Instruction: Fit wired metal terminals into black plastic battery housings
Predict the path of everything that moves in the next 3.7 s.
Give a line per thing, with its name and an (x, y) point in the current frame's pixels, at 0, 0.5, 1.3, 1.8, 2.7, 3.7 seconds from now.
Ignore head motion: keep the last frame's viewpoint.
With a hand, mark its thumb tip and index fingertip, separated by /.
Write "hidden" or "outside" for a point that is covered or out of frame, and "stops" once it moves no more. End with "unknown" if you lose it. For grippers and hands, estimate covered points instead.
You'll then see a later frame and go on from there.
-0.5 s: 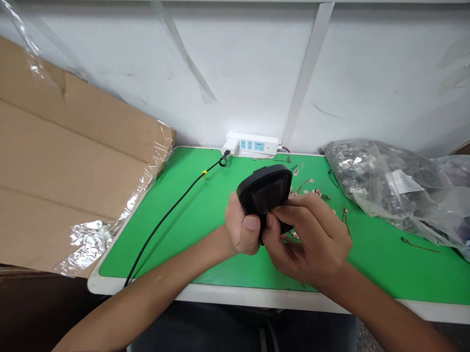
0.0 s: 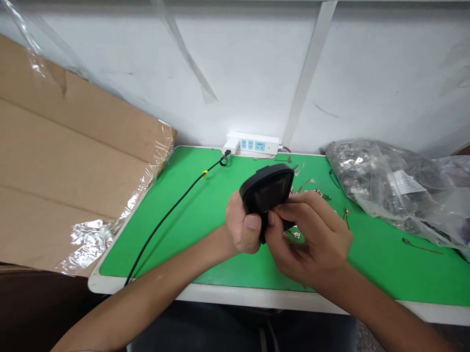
black plastic battery housing: (267, 195) (264, 189) (267, 185) (266, 184) (249, 161) (241, 152)
right hand: (275, 214)/(271, 219) (278, 212)/(273, 219) (299, 177)/(292, 179) (295, 178)/(290, 178) (281, 180)/(278, 177) (257, 211)/(255, 216)

